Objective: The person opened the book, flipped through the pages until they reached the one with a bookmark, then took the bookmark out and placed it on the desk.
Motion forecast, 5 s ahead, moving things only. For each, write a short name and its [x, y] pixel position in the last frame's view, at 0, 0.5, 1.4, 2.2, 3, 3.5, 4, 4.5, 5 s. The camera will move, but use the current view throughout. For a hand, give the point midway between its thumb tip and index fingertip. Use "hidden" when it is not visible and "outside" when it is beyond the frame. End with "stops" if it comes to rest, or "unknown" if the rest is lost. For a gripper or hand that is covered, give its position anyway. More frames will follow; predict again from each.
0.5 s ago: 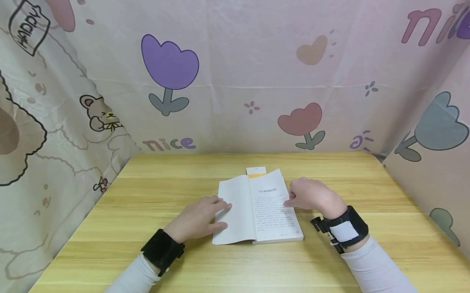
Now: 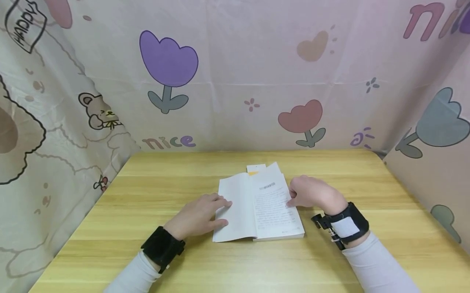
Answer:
right hand: [290, 206] [291, 206] [291, 203] [287, 198] [285, 199] [284, 196] [280, 195] [271, 197] [267, 199]

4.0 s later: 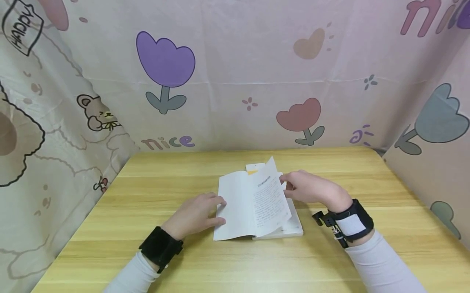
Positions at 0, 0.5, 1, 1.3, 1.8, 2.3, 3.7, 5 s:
left hand: [220, 217] [220, 216] [220, 214] [221, 214] [220, 213] [219, 209] [228, 210] [227, 216]
right hand: [279, 194] [270, 196] [266, 198] [263, 199] [254, 202] [251, 204] [243, 209] [244, 212]

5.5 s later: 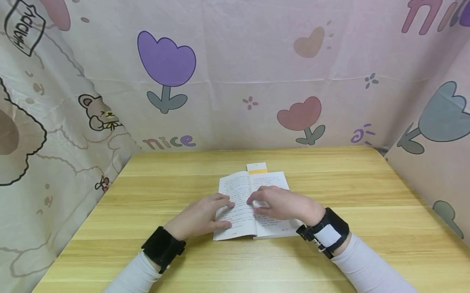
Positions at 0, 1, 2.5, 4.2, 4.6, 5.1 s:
right hand: [247, 211] [285, 200] [287, 196] [292, 194] [286, 194] [277, 193]

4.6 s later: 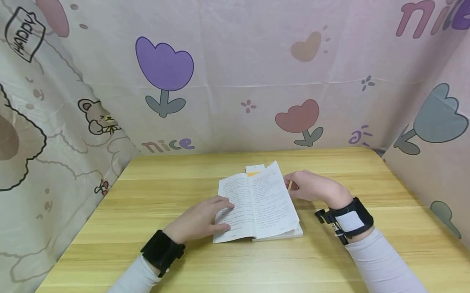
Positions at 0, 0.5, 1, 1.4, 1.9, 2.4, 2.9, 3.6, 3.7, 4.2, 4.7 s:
left hand: [227, 220] [225, 216] [222, 213] [222, 199] [221, 193] [222, 197] [223, 203] [224, 210] [224, 211] [227, 215] [227, 217]
right hand: [284, 196] [275, 195] [264, 198] [254, 201] [246, 205] [242, 208] [239, 211] [239, 217] [239, 219] [237, 221] [237, 222]

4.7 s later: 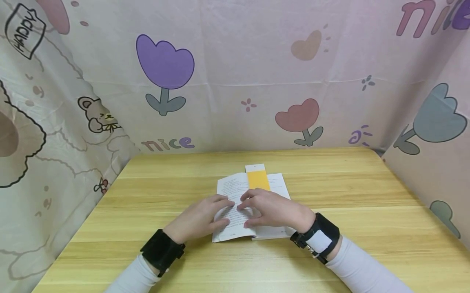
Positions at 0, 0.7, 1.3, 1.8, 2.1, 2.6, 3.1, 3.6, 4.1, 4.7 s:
right hand: [237, 221] [246, 201] [262, 176] [263, 178] [262, 180] [259, 178] [258, 173] stops

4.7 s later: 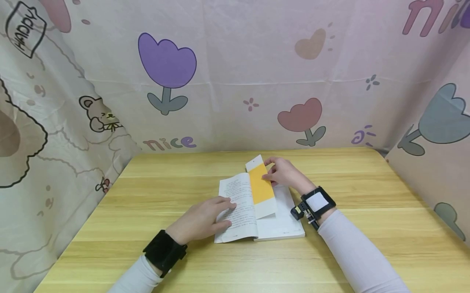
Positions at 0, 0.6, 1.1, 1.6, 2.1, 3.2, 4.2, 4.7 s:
yellow and white bookmark: [261, 186] [269, 185] [281, 181] [298, 178] [316, 181] [317, 188] stops
right hand: [259, 173] [267, 171] [279, 167] [297, 164] [315, 167] [317, 176] [315, 180] [313, 187]

